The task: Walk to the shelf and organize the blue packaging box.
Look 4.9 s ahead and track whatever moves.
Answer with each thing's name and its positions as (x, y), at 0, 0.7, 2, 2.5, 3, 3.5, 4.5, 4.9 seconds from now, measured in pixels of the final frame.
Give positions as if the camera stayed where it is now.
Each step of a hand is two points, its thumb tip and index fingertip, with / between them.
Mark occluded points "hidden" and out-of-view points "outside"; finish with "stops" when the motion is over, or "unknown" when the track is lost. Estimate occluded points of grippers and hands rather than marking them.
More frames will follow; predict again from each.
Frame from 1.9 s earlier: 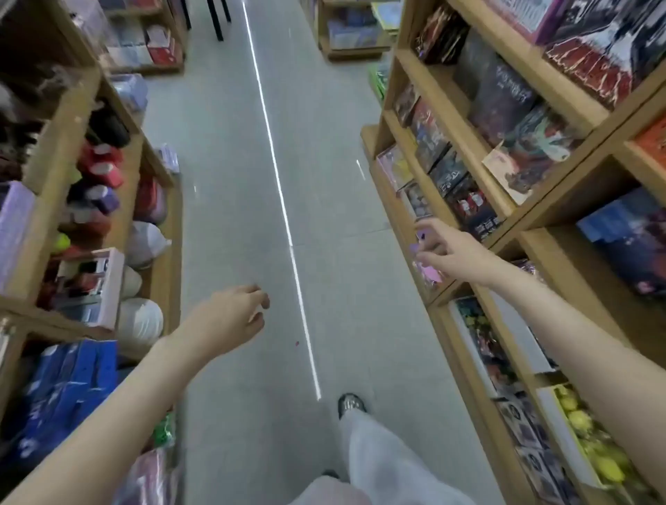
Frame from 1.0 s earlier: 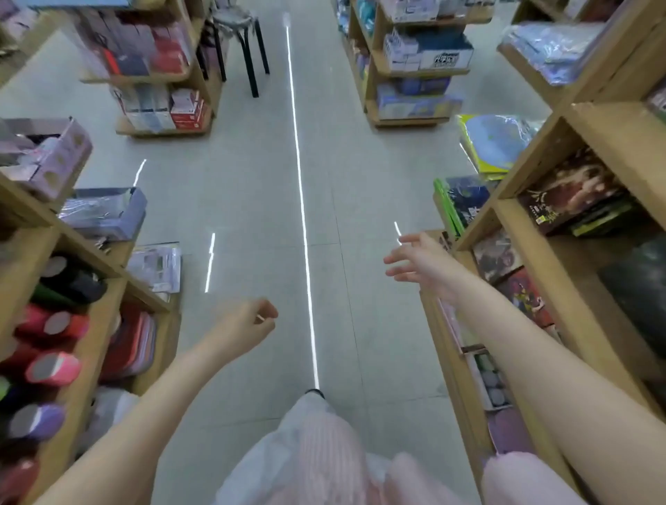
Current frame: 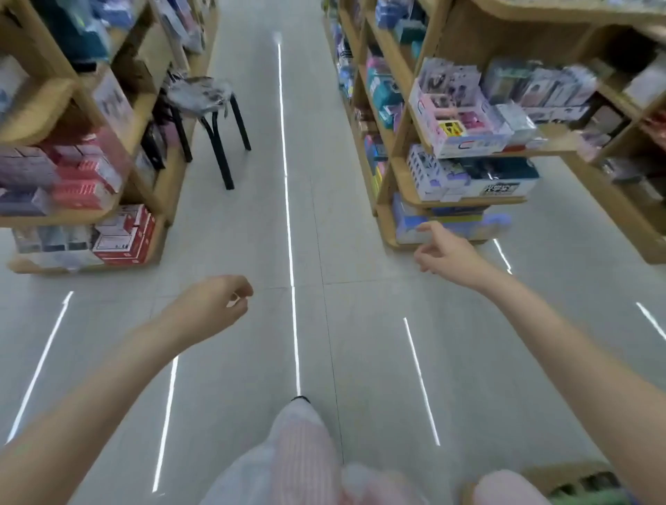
left hand: (241, 294)/(247, 289) (254, 62)/(258, 65) outside outside outside outside outside outside
right hand: (412, 255)/(412, 229) (334, 20)/(337, 16) outside outside outside outside outside outside

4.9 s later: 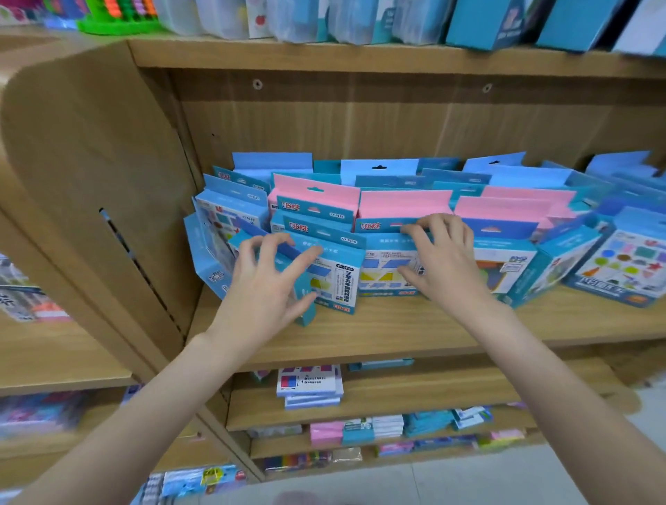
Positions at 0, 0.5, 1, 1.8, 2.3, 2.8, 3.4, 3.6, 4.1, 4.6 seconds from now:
blue box with yellow triangles: (387, 262) (402, 266) (419, 308) (353, 288) (330, 281) (281, 272) stops
blue box with green circle: (276, 276) (282, 269) (293, 275) (267, 280) (250, 290) (264, 286) (307, 307) (364, 308) (452, 282) (431, 263)
light blue box with assorted shapes: (208, 260) (208, 260) (208, 260) (208, 260) (208, 260) (208, 260) (204, 293) (217, 298) (225, 254) (226, 253)
left hand: (308, 295)/(311, 249) (305, 281)/(315, 240) (290, 292)/(308, 222) (244, 244)/(242, 243) (223, 275)/(239, 253) (259, 229)/(263, 226) (184, 276)/(213, 264) (230, 270)/(256, 242) (286, 274)/(294, 226) (240, 298)/(243, 247)
right hand: (402, 268)/(411, 230) (407, 254)/(415, 208) (427, 300)/(423, 246) (360, 281)/(378, 243) (341, 268)/(357, 230) (287, 286)/(318, 257) (343, 298)/(366, 274) (396, 293)/(410, 276) (487, 276)/(506, 239) (334, 286)/(350, 225)

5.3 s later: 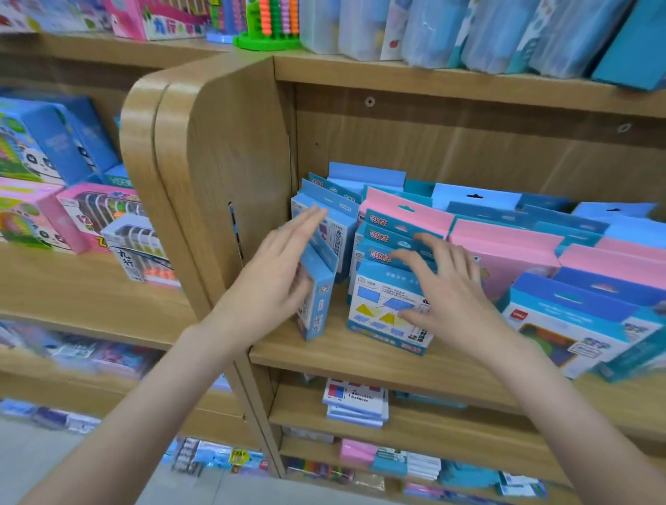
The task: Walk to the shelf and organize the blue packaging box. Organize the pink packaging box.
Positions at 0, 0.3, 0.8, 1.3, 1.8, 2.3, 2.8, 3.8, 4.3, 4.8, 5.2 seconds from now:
blue box with yellow triangles: (390, 307) (401, 310) (406, 307) (420, 269) stops
blue box with yellow triangles: (335, 190) (335, 190) (335, 190) (335, 190) (335, 190) (325, 204) (321, 212) (431, 329) (397, 326) (417, 328) (417, 328)
pink packaging box: (406, 213) (406, 213) (406, 213) (406, 213) (406, 213) (406, 213) (406, 213) (406, 213) (406, 213) (406, 214) (416, 166)
left hand: (305, 270)/(321, 206) (322, 241)/(327, 241) (329, 226)/(338, 221) (292, 255)/(312, 249) (288, 249)/(294, 205) (286, 260)/(298, 227) (288, 248)/(298, 219) (311, 259)/(313, 226) (340, 286)/(333, 238) (398, 332)/(402, 253) (403, 325)/(397, 274)
right hand: (396, 306)/(389, 247) (406, 311)/(395, 240) (410, 317)/(402, 248) (340, 203)/(343, 187) (333, 226)/(346, 226) (343, 201)/(349, 199) (341, 198)/(340, 201) (474, 293)/(465, 291) (444, 297)/(440, 286) (447, 214)/(446, 204) (474, 139)/(463, 141)

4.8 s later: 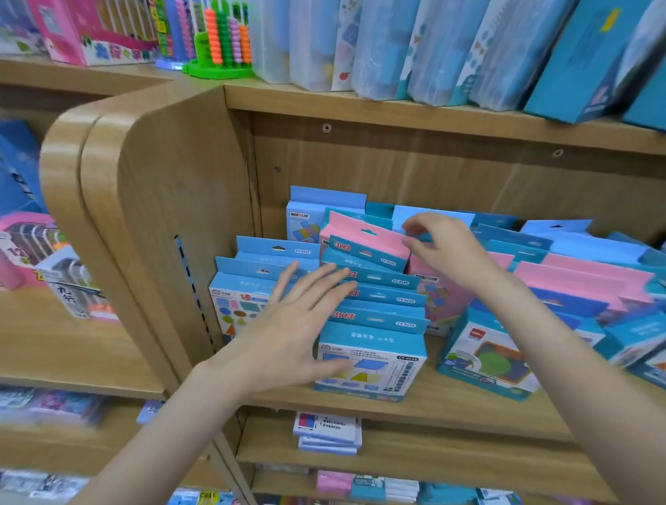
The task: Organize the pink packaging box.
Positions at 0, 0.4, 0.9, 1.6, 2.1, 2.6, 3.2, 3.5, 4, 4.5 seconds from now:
blue box with green circle: (499, 356) (499, 356) (499, 356) (499, 356) (499, 356) (499, 356) (587, 376) (609, 378) (593, 368) (657, 377)
blue box with green circle: (562, 308) (562, 308) (562, 308) (562, 308) (562, 308) (562, 308) (562, 308) (553, 302) (585, 314) (624, 328)
pink packaging box: (366, 237) (372, 192) (466, 166) (576, 340) (482, 365) (471, 358) (473, 363) (466, 355) (469, 354) (467, 346)
left hand: (359, 362)/(361, 279) (365, 353)/(359, 300) (367, 350)/(357, 298) (375, 356)/(369, 288) (363, 373)/(372, 302) (427, 369)/(423, 291) (432, 357)/(456, 302) (428, 351)/(451, 297) (428, 354)/(452, 299) (429, 351)/(449, 291)
right hand: (406, 236)/(404, 227) (424, 166)/(415, 167) (572, 154)/(553, 151) (647, 296)/(623, 300) (534, 324)/(520, 323) (525, 323)/(511, 318) (541, 357)/(546, 311) (574, 376)/(584, 308) (568, 368)/(573, 304) (634, 374)/(634, 291)

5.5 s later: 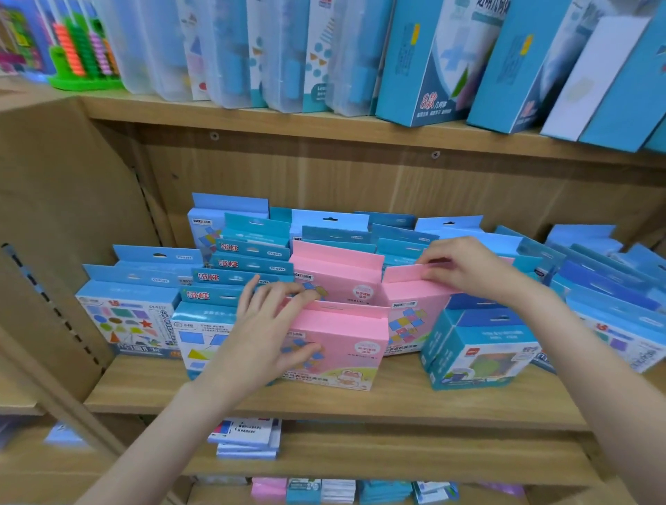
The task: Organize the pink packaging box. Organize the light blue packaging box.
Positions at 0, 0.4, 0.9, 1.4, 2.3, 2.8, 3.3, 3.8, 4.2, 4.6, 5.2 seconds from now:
pink packaging box: (333, 347) (332, 339) (331, 339) (331, 329) (336, 348) stops
pink packaging box: (414, 307) (347, 279) (342, 268) stops
pink packaging box: (474, 272) (474, 272) (448, 290) (471, 214) (326, 292) (341, 284) stops
light blue box with cube frame picture: hidden hidden hidden hidden (332, 235) (332, 235) (337, 238) (339, 214) (347, 190) (415, 176) (459, 277)
left hand: (322, 342)/(317, 292) (319, 338)/(308, 281) (320, 335)/(308, 284) (312, 330)/(300, 281) (244, 317)/(245, 289) (281, 272)/(290, 237) (301, 272)/(303, 230) (301, 265)/(303, 252) (236, 221)/(253, 219) (258, 276)/(271, 267) (335, 315)/(339, 288)
right hand: (422, 270)/(415, 269) (350, 256)/(341, 250) (475, 261)/(460, 256) (516, 157)/(494, 153) (344, 316)/(333, 292) (364, 225)/(362, 217) (347, 236)/(352, 235) (358, 180)/(358, 185) (379, 156)/(376, 157) (481, 146)/(475, 145) (524, 251)/(516, 252)

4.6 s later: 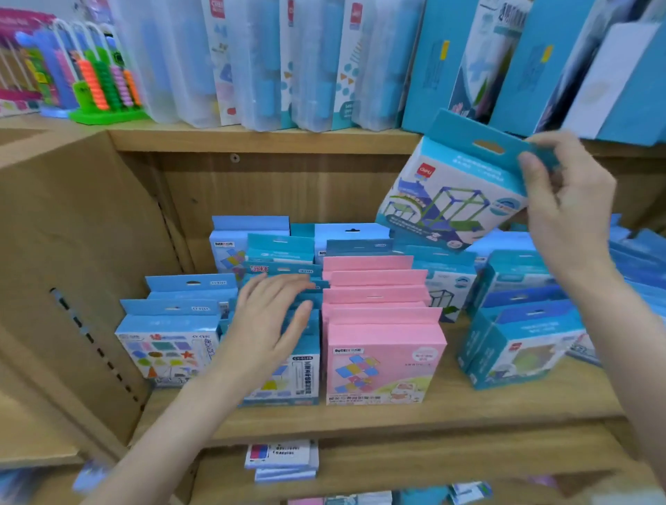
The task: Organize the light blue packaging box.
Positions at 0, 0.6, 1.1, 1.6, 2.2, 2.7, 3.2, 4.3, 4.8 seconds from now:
blue box with green circle: (499, 310) (499, 310) (499, 310) (499, 310) (499, 310) (499, 310) (567, 299) (554, 295) (554, 295)
pink packaging box: (383, 359) (382, 358) (384, 357) (384, 358) (411, 360) (443, 358) stops
light blue box with cube frame picture: (463, 185) (510, 279) (506, 273) (502, 284) (487, 335) (469, 353) stops
light blue box with cube frame picture: (445, 286) (445, 286) (445, 286) (445, 286) (445, 286) (445, 286) (445, 286) (476, 283) (479, 304)
left hand: (311, 296)/(314, 285) (390, 328)/(383, 300) (386, 329)/(382, 299) (385, 325)/(376, 297) (382, 324)/(369, 291) (465, 343)/(449, 302) (458, 347)/(456, 308) (453, 340)/(399, 282) (455, 341)/(397, 295)
right hand: (525, 153)/(515, 152) (572, 249)/(561, 251) (559, 242)/(551, 244) (552, 244)/(541, 248) (511, 291)/(501, 291) (529, 283)/(518, 279) (549, 269)/(535, 268) (485, 248)/(473, 249) (456, 237)/(447, 230)

